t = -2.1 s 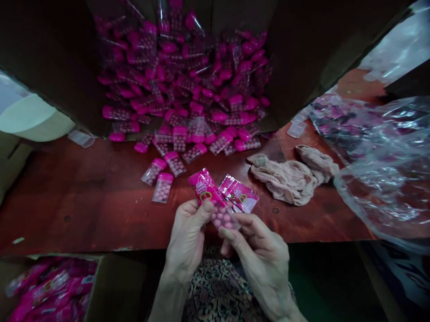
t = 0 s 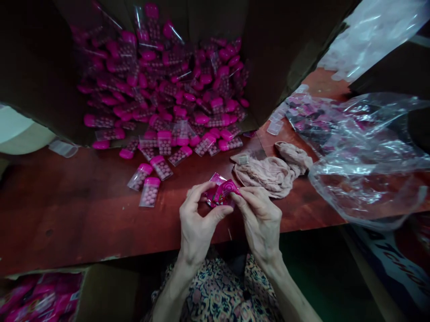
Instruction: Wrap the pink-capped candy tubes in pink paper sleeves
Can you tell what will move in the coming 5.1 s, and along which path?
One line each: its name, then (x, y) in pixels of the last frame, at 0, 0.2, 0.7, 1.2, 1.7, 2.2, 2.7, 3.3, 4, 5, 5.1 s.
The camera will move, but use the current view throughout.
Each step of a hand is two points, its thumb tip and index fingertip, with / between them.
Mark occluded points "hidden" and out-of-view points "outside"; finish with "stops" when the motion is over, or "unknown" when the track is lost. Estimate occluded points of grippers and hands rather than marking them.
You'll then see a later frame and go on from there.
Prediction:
pink-capped candy tube: (150, 191) (150, 191) (150, 191) (161, 183) (179, 203) (181, 218) (188, 211) (192, 210) (192, 209) (194, 214) (191, 212)
pink printed sleeve: (224, 192) (212, 195) (142, 210) (128, 209) (144, 206) (157, 203) (165, 191) (171, 187) (179, 189) (182, 192) (176, 188)
left hand: (226, 202)/(219, 186) (217, 193)/(217, 194) (134, 198)/(136, 200) (114, 200)/(119, 202) (132, 195)/(136, 198) (149, 192)/(154, 196) (175, 191)/(170, 187) (182, 190)/(185, 189) (187, 196)/(192, 198) (191, 201)/(194, 207) (184, 197)/(191, 202)
right hand: (235, 194)/(228, 192) (222, 199)/(218, 200) (160, 186)/(167, 194) (157, 187)/(166, 180) (174, 207)/(180, 192) (181, 226)/(179, 207) (192, 218)/(184, 199) (191, 217)/(189, 207) (195, 221)/(187, 202) (191, 223)/(194, 204) (186, 227)/(194, 202)

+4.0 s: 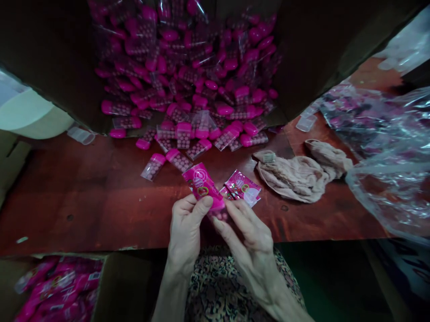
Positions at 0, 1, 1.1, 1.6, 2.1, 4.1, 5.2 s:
pink printed sleeve: (202, 185) (204, 188) (199, 183) (192, 183) (198, 189) hidden hidden
pink printed sleeve: (210, 220) (210, 220) (210, 220) (210, 220) (210, 220) (210, 220) (216, 245)
left hand: (213, 194)/(216, 196) (217, 199)/(217, 205) (209, 194)/(214, 200) (204, 195)/(211, 203) (204, 200)/(215, 201) (132, 227)/(135, 224) (185, 216)/(187, 211)
right hand: (219, 221)/(213, 200) (214, 222)/(219, 202) (209, 226)/(217, 200) (212, 221)/(207, 227) (209, 224)/(206, 232) (281, 174)/(278, 179) (225, 246)/(215, 244)

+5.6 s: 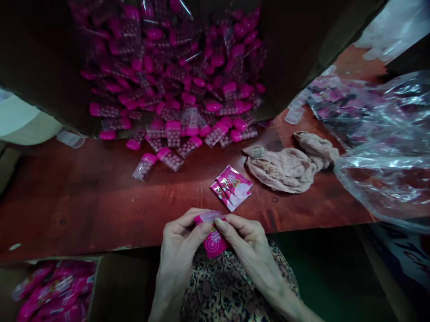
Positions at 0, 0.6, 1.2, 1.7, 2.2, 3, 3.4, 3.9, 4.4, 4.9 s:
pink printed sleeve: (212, 234) (205, 231) (210, 227) (203, 208) (191, 206) (156, 215) (141, 207) (144, 203) (158, 196) (163, 186)
pink-capped candy tube: (170, 159) (170, 159) (170, 159) (170, 159) (170, 159) (170, 159) (170, 159) (177, 208) (186, 210) (186, 211)
left hand: (208, 220)/(213, 214) (199, 210)/(198, 218) (207, 228)/(202, 204) (194, 207)/(197, 214) (186, 206)/(185, 210) (155, 201)/(151, 207) (130, 193)/(132, 198) (126, 190)/(141, 193) (144, 186)/(154, 189) (162, 181)/(181, 182)
right hand: (215, 221)/(210, 234) (210, 225)/(205, 228) (228, 231)/(215, 220) (197, 216)/(198, 213) (190, 209)/(191, 211) (172, 197)/(167, 194) (174, 165)/(171, 160) (171, 218)/(182, 207) (184, 216)/(188, 209) (187, 217)/(186, 206)

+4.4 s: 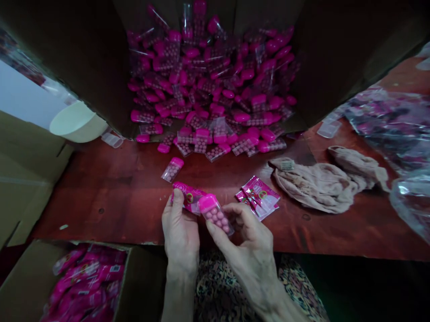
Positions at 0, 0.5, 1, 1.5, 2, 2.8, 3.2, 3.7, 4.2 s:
pink printed sleeve: (189, 198) (193, 189) (197, 189) (193, 189) (203, 193) (200, 193) (204, 200) (196, 203) (201, 201)
pink-capped candy tube: (215, 215) (214, 216) (222, 210) (219, 213) (229, 217) (224, 221) (224, 222) (218, 222) (218, 225)
left hand: (178, 187)/(185, 191) (193, 184)/(209, 187) (206, 190)/(214, 185) (199, 189)/(217, 191) (218, 203)/(225, 204) (202, 204)/(225, 200) (220, 206)/(230, 203) (210, 208)/(223, 208) (212, 206)/(222, 215)
right hand: (213, 220)/(218, 214) (215, 222)/(215, 211) (222, 220)/(222, 205) (219, 221)/(220, 205) (226, 225)/(229, 209) (220, 230)/(222, 215) (219, 230)/(221, 215) (216, 238)/(221, 219) (218, 240)/(223, 213)

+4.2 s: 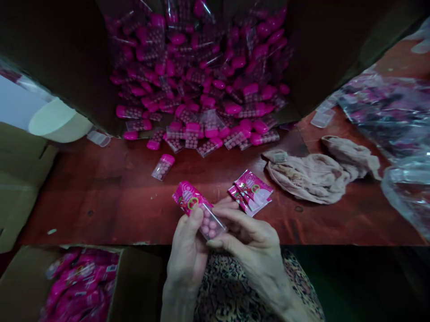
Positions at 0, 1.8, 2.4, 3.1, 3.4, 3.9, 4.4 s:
pink-capped candy tube: (163, 166) (163, 166) (163, 166) (163, 166) (163, 166) (161, 160) (181, 182)
pink printed sleeve: hidden (252, 188) (252, 183) (245, 198) (232, 199) (145, 204) (156, 201)
left hand: (201, 204)/(213, 212) (122, 239)/(129, 230) (252, 204)/(261, 200) (250, 196)/(254, 196) (234, 195)/(235, 193) (135, 192)/(135, 194) (146, 189)/(150, 192)
right hand: (207, 238)/(211, 211) (306, 180)/(300, 181) (271, 189)/(258, 186) (261, 204)/(253, 214) (246, 201)/(235, 209) (152, 168)/(151, 166) (182, 184)/(178, 188)

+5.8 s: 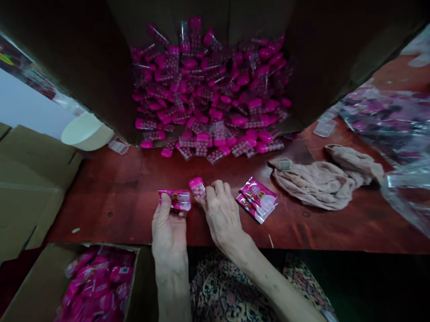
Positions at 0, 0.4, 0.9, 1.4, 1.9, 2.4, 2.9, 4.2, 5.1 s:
pink-capped candy tube: (200, 191) (205, 202) (205, 210) (215, 209) (215, 212) (215, 209) (219, 208) (227, 217) (225, 220)
pink printed sleeve: (175, 199) (176, 198) (179, 196) (184, 199) (189, 199) (191, 193) (198, 189) (211, 194) (211, 201)
left hand: (168, 191)/(168, 194) (168, 188)/(171, 193) (171, 188)/(178, 191) (173, 189)/(179, 192) (180, 187)/(184, 192) (193, 187)/(199, 188) (211, 190)/(216, 187) (217, 203)/(230, 207) (216, 203)/(227, 209)
right hand: (204, 195)/(203, 197) (205, 203)/(209, 204) (204, 216)/(209, 216) (214, 217)/(220, 215) (213, 218)/(218, 217) (216, 217)/(215, 212) (220, 216)/(218, 209) (223, 229)/(227, 212) (226, 226)/(224, 220)

